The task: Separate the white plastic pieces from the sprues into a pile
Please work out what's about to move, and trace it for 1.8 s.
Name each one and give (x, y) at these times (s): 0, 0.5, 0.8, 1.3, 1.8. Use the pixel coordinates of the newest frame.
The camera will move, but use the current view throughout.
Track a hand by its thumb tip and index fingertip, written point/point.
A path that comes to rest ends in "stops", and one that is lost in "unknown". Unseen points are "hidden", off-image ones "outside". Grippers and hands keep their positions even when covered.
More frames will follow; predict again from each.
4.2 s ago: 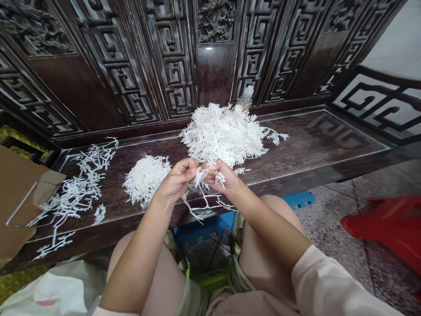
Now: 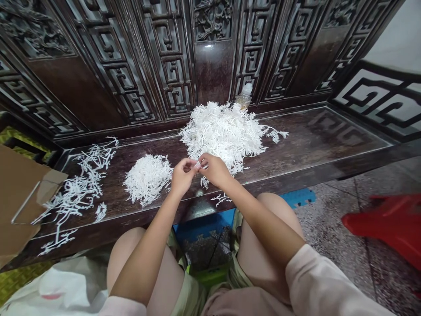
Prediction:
left hand: (200, 166)/(197, 163) (194, 164)/(193, 163) (191, 162)/(189, 158) (194, 163)/(196, 164) (193, 162)/(198, 170)

